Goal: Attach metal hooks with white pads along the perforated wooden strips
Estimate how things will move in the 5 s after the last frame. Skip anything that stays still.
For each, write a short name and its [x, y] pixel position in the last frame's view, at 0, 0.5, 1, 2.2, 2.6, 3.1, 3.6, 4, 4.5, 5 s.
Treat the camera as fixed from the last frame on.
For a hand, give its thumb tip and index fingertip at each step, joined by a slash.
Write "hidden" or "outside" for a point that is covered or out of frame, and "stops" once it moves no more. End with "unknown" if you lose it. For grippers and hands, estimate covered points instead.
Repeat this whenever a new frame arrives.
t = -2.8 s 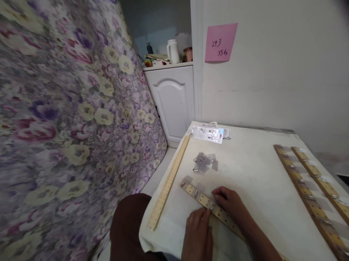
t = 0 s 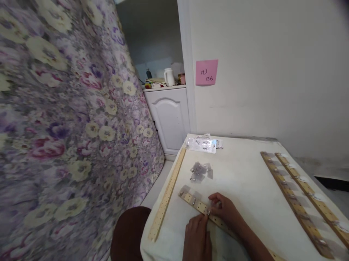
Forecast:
metal hook with translucent pad: [208, 210] [203, 201] stops
metal hook with translucent pad: [210, 174] [210, 174] [210, 174] [210, 174] [213, 170] [222, 205] [217, 217] [223, 222] [223, 227] [215, 210]
right hand: [211, 210]/[210, 201] [236, 238]/[232, 223] [236, 237]/[235, 231] [213, 183]/[215, 181] [217, 172]/[216, 174] [223, 201]/[222, 204] [220, 218]/[223, 221] [228, 225]/[224, 217] [227, 223]/[228, 225] [219, 205]/[218, 207]

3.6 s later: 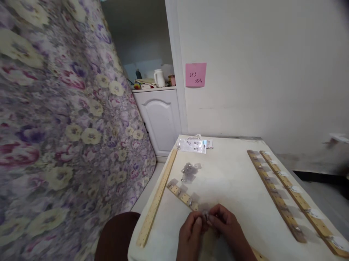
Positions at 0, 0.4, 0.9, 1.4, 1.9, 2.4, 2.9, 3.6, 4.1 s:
metal hook with translucent pad: [206, 216] [212, 221] [212, 226] [205, 210] stops
left hand: [202, 217]/[206, 220] [213, 228]/[211, 243] [207, 224]/[208, 238] [198, 222]/[198, 223] [198, 224]/[202, 220] [198, 226]/[203, 215] [198, 228]/[203, 215] [198, 230]/[205, 217] [198, 231]/[205, 219]
right hand: [208, 217]/[211, 220] [216, 223]/[213, 215] [215, 221]/[217, 223] [208, 204]/[208, 207] [208, 206]/[208, 209] stops

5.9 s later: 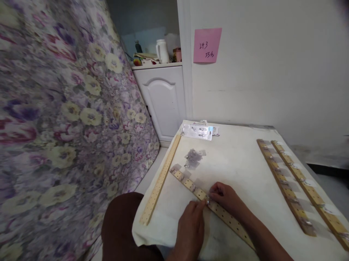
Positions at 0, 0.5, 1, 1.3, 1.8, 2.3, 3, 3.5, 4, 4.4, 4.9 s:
metal hook with translucent pad: hidden hidden hidden hidden hidden hidden hidden [194, 152] [204, 153] [216, 166] [224, 171]
metal hook with translucent pad: hidden hidden hidden hidden hidden hidden hidden hidden [199, 154] [213, 168] [220, 172]
left hand: [200, 214]/[208, 202] [200, 214]/[208, 204] [200, 215]/[207, 204] [200, 214]/[207, 206] [194, 213]/[200, 213] [195, 217]/[201, 217] [195, 217]/[201, 216] unknown
right hand: [212, 195]/[213, 195] [211, 195]/[212, 195] [209, 197]/[211, 193] [209, 198]/[212, 193] [212, 184]/[214, 189] [198, 167]/[198, 165] [198, 163]/[198, 159] [197, 154]/[195, 150] [208, 152]/[207, 155] [222, 166]/[220, 170] [229, 174]/[227, 178]

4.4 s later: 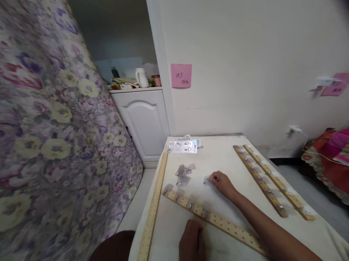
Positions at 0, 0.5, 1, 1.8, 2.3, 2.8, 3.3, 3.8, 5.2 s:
metal hook with translucent pad: [208, 178] [215, 182] [223, 189] [231, 184] [227, 196] [222, 207] [225, 219] [223, 221] [224, 224]
metal hook with translucent pad: [206, 181] [212, 183] [215, 190] [205, 178] [209, 177] stops
left hand: [199, 234]/[202, 237] [199, 228]/[203, 231] [215, 195]/[215, 185] [204, 180]/[207, 173] [226, 200]/[231, 193] [217, 204]/[214, 196] [226, 229]/[219, 218] [221, 243]/[225, 235] [220, 254]/[224, 229]
right hand: [213, 178]/[212, 182] [220, 184]/[220, 188] [228, 192]/[229, 197] [237, 186]/[236, 190] [230, 200]/[231, 202] [228, 211]/[226, 209] [229, 210]/[227, 214] [225, 212]/[225, 220] [222, 210]/[223, 219]

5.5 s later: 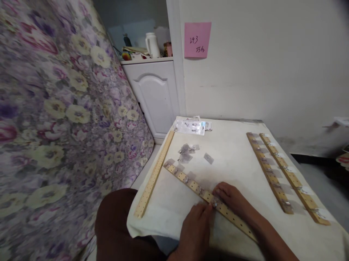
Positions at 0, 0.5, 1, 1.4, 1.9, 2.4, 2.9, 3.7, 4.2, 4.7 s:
metal hook with translucent pad: [208, 158] [208, 158] [208, 158] [208, 158] [208, 158] [208, 158] [208, 158] [208, 158] [214, 165] [213, 202]
left hand: [206, 223]/[214, 205] [205, 223]/[214, 206] [206, 218]/[213, 205] [210, 209]/[216, 208] [210, 209]/[216, 209] [210, 210]/[216, 204] [209, 212]/[217, 202] [208, 211]/[215, 204] [209, 213]/[213, 205] [210, 194]/[212, 208]
right hand: [216, 189]/[215, 197] [216, 190]/[215, 197] [216, 191]/[215, 197] [216, 191]/[215, 196] [216, 191]/[215, 196] [216, 198]/[215, 196] [215, 198]/[214, 193] [215, 165]/[215, 163] [223, 168]/[220, 169] [228, 199]/[218, 201]

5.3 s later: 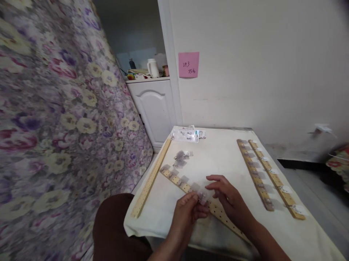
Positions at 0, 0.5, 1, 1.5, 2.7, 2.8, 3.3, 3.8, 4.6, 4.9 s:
metal hook with translucent pad: [201, 197] [214, 203] [219, 208] [219, 209] stops
left hand: [201, 193]/[203, 197] [209, 203]/[214, 212] [212, 230]/[219, 225] [209, 230]/[218, 218] [209, 232]/[219, 216] [209, 232]/[219, 218] [212, 234]/[221, 216] stops
right hand: [217, 191]/[207, 189] [218, 199]/[219, 199] [221, 206]/[220, 204] stops

